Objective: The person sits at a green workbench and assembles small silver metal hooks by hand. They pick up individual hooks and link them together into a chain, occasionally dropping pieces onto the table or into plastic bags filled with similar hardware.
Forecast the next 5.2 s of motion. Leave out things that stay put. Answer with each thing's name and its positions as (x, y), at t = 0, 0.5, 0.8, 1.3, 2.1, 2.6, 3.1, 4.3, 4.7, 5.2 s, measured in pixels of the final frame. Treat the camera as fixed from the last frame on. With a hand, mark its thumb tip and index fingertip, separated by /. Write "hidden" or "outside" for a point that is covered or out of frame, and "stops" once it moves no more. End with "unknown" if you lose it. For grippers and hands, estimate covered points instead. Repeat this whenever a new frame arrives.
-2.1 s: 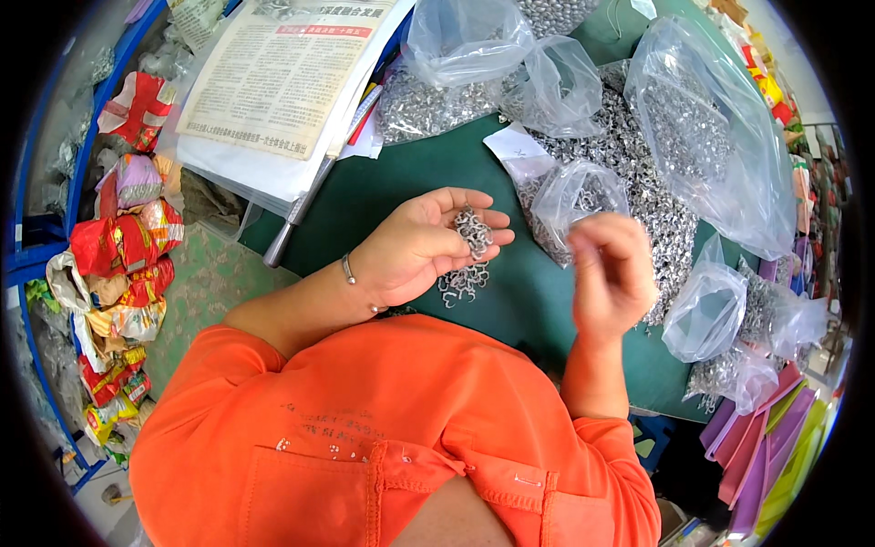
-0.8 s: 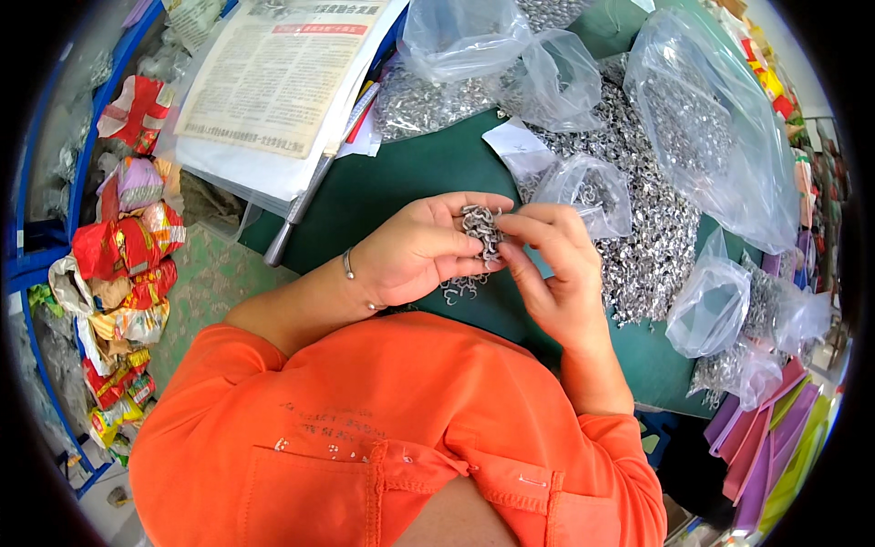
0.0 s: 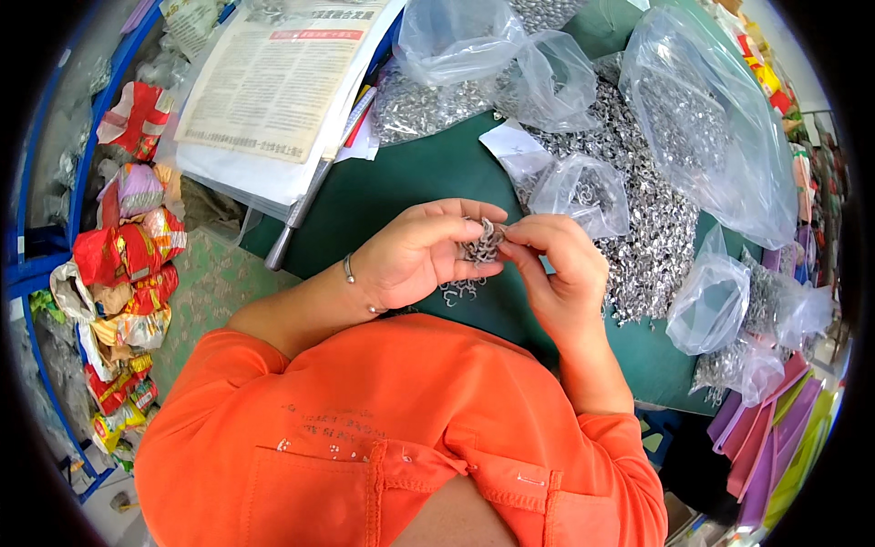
bunch of small silver hooks: (481, 242) (465, 253) (463, 264) (462, 277) (469, 294) (462, 250) (454, 243) (497, 235) (458, 219) (472, 212)
small silver hook: hidden hidden hidden hidden hidden hidden (487, 221) (532, 213) (499, 190) (520, 202)
left hand: (479, 232)/(501, 214) (474, 247)/(487, 238) (466, 250)/(480, 242) (478, 267)/(487, 265) (484, 271)/(490, 280) (468, 221)/(480, 225) (469, 219)/(477, 209) (517, 213)/(518, 202) (481, 197)/(487, 187) (477, 198)/(495, 188)
right hand: (509, 245)/(516, 235) (501, 262)/(505, 241) (500, 272)/(501, 258) (500, 284)/(500, 274) (507, 293)/(513, 287) (502, 258)/(501, 257) (546, 156)/(543, 140) (600, 84)/(602, 74) (509, 207)/(525, 179) (526, 211)/(563, 183)

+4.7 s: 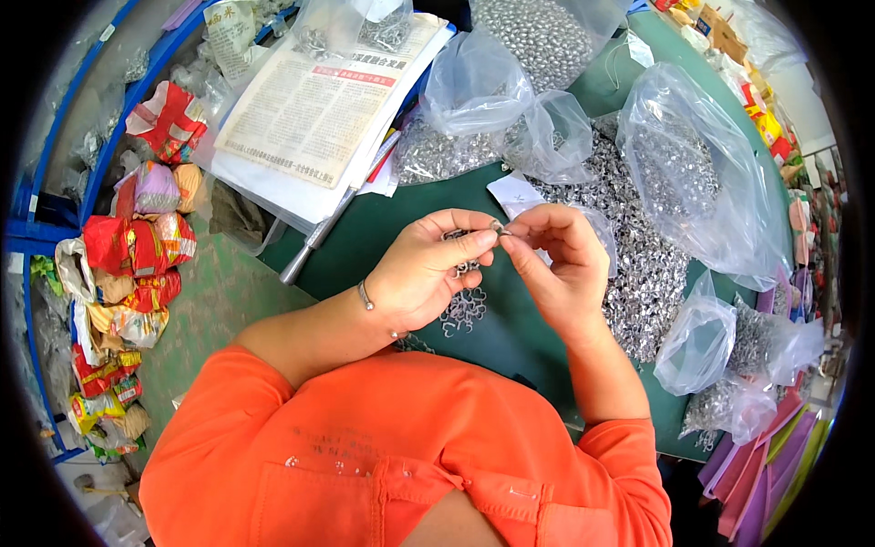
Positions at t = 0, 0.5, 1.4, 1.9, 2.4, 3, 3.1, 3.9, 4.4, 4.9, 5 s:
bunch of small silver hooks: (462, 252) (475, 247) (472, 250) (482, 270) (477, 288) (479, 271) (476, 270) (483, 260) (473, 255) (483, 261) (473, 253)
small silver hook: (499, 228) (516, 239) hidden hidden hidden hidden hidden hidden hidden hidden hidden
small silver hook: hidden hidden hidden (510, 258) (504, 274) (522, 273) hidden hidden hidden hidden hidden
small silver hook: hidden hidden hidden hidden hidden hidden (510, 264) (516, 247) (515, 251) hidden hidden
left hand: (483, 234)/(489, 226) (480, 235)/(497, 228) (466, 217)/(498, 220) (490, 249)/(505, 249) (489, 257)/(505, 268) (496, 258)/(501, 250) (496, 258)/(500, 251) (478, 249)/(499, 233) (482, 249)/(495, 236) (477, 227)/(498, 230) (461, 216)/(494, 224)
right hand: (507, 244)/(522, 220) (521, 249)/(554, 223) (504, 246)/(501, 228) (515, 260)/(519, 246) (518, 274)/(519, 263) (536, 273)/(540, 268) (563, 248)/(569, 243) (521, 254)/(527, 237) (523, 260)/(527, 248) (590, 145)/(594, 137) (569, 164)/(569, 154)

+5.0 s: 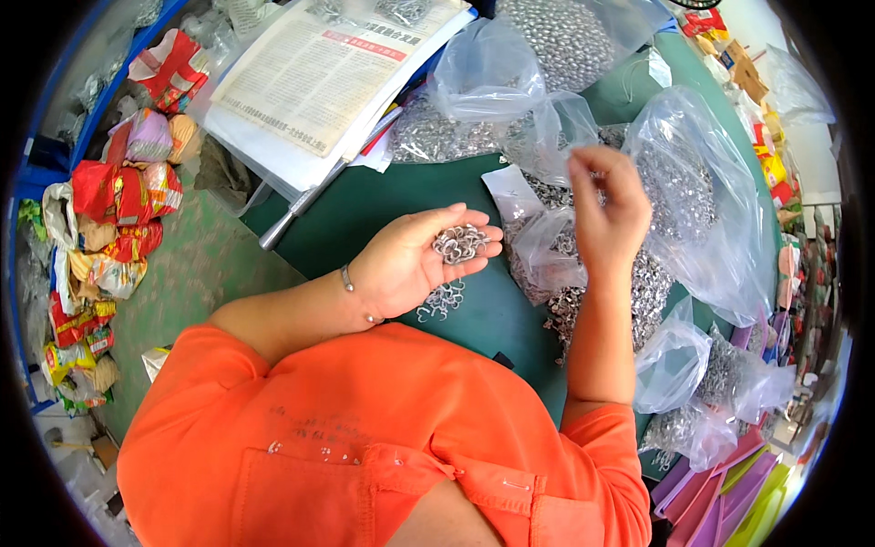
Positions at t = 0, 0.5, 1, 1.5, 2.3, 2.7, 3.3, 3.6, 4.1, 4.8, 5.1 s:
left hand: (453, 205)/(485, 218) (469, 228)/(491, 221) (477, 232)/(489, 234) (476, 232)/(492, 232) (465, 221)/(479, 222) (460, 216)/(479, 219) (475, 232)/(492, 229) (461, 215)/(484, 222) (460, 233)/(488, 213) (476, 247)/(485, 228) (475, 237)/(483, 231)
right hand: (570, 170)/(572, 160) (503, 248)/(507, 237) (508, 246)/(507, 235) (510, 253)/(531, 240) (520, 209)/(524, 196) (491, 250)/(493, 236) (499, 248)/(507, 242) (549, 205)/(558, 202) (491, 244)/(493, 230) (513, 245)/(521, 235) (516, 248)/(536, 237)

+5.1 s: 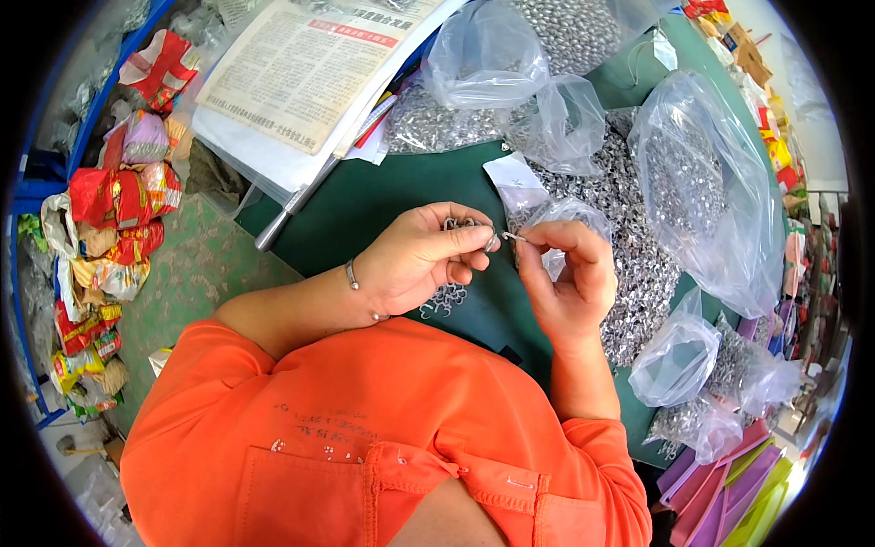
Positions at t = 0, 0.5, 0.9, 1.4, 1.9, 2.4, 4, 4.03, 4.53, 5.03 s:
bunch of small silver hooks: (468, 234) (469, 235) (466, 234) (474, 235) (469, 245) (478, 251) (470, 243) (468, 240) (491, 239) (484, 238)
left hand: (477, 232)/(485, 225) (483, 240)/(487, 228) (476, 238)/(482, 226) (481, 237)/(490, 228) (484, 249)/(493, 242) (477, 238)/(499, 227) (473, 225)/(485, 216) (473, 223)/(486, 215) (478, 239)/(502, 212) (486, 244)/(509, 227)
right hand: (521, 243)/(543, 233) (593, 245)/(595, 232) (498, 269)/(502, 257) (517, 262)/(525, 253) (514, 273)/(543, 253) (607, 153)/(619, 149) (515, 248)/(523, 243) (516, 248)/(525, 242) (546, 253)/(553, 236) (516, 255)/(526, 246)

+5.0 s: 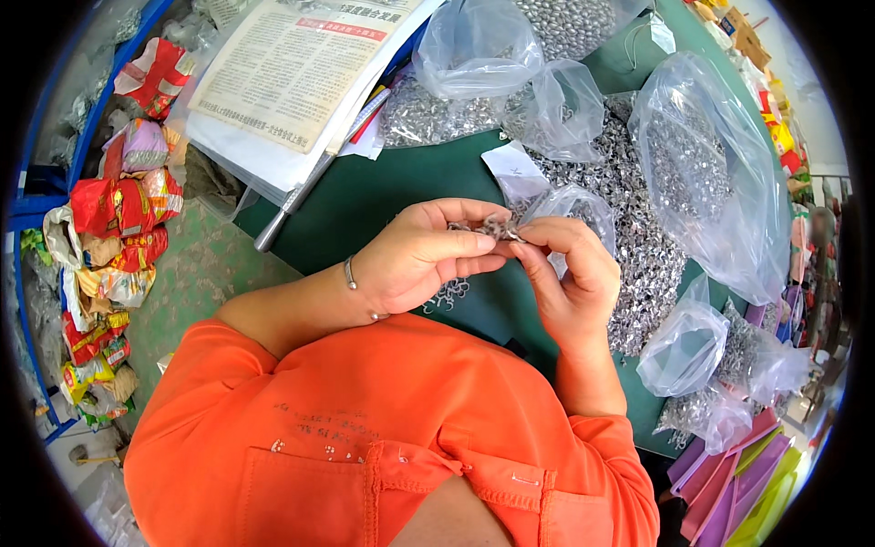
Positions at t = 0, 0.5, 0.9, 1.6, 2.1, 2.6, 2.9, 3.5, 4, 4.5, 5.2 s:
bunch of small silver hooks: (484, 230) (480, 236) (482, 234) (475, 249) (481, 249) (481, 248) (476, 249) (479, 247) (475, 242) (473, 236) (469, 232)
left hand: (485, 236)/(509, 217) (483, 226)/(496, 222) (480, 226)/(493, 222) (480, 226)/(502, 232) (485, 229)/(503, 231) (480, 231)/(495, 234) (483, 243)/(500, 240) (479, 248)/(495, 241) (475, 236)/(483, 228) (475, 237)/(475, 225) (472, 229)/(478, 222)
right hand: (517, 246)/(527, 237) (518, 249)/(525, 239) (561, 240)/(565, 230) (510, 252)/(514, 241) (518, 241)/(519, 231) (509, 261)/(509, 236) (511, 257)/(514, 244) (512, 262)/(516, 256) (503, 264)/(510, 257) (506, 259)/(518, 249) (517, 248)/(515, 241)

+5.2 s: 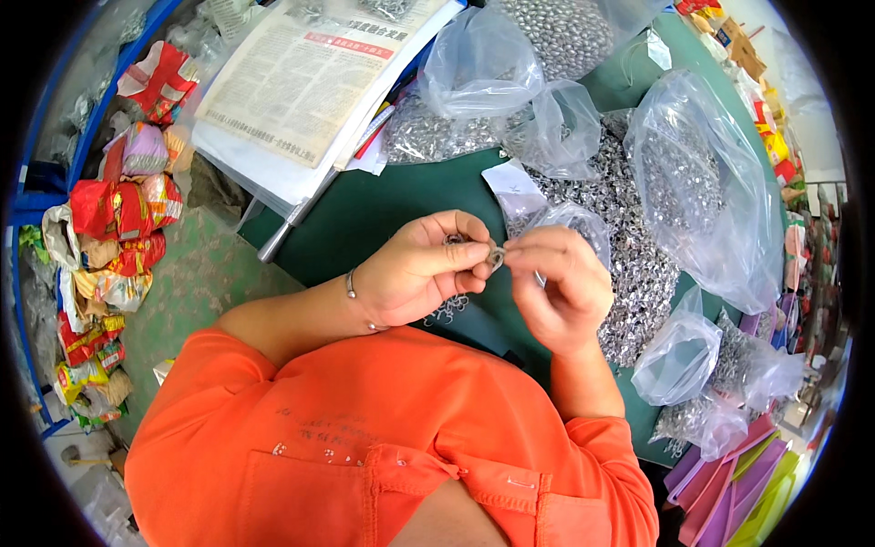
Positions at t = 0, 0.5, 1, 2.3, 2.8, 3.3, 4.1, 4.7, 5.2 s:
bunch of small silver hooks: (470, 248) (449, 233) (437, 221) (463, 240) (479, 248) (475, 255) (485, 260) (471, 270) (508, 283)
small silver hook: hidden hidden (485, 227) (504, 252) hidden hidden hidden hidden hidden
left hand: (473, 245)/(479, 238) (470, 232)/(470, 224) (456, 219)/(450, 212) (479, 246)/(482, 229) (462, 218)/(508, 212) (473, 267)/(505, 228) (481, 267)/(505, 240) (471, 269)/(483, 265) (492, 275)/(512, 265)
right hand: (516, 264)/(515, 257) (507, 259)/(500, 249) (559, 208)/(560, 199) (510, 258)/(520, 250) (603, 250)/(603, 234) (502, 270)/(507, 258) (515, 265)/(519, 259) (506, 274)/(523, 260) (535, 301)/(562, 301)

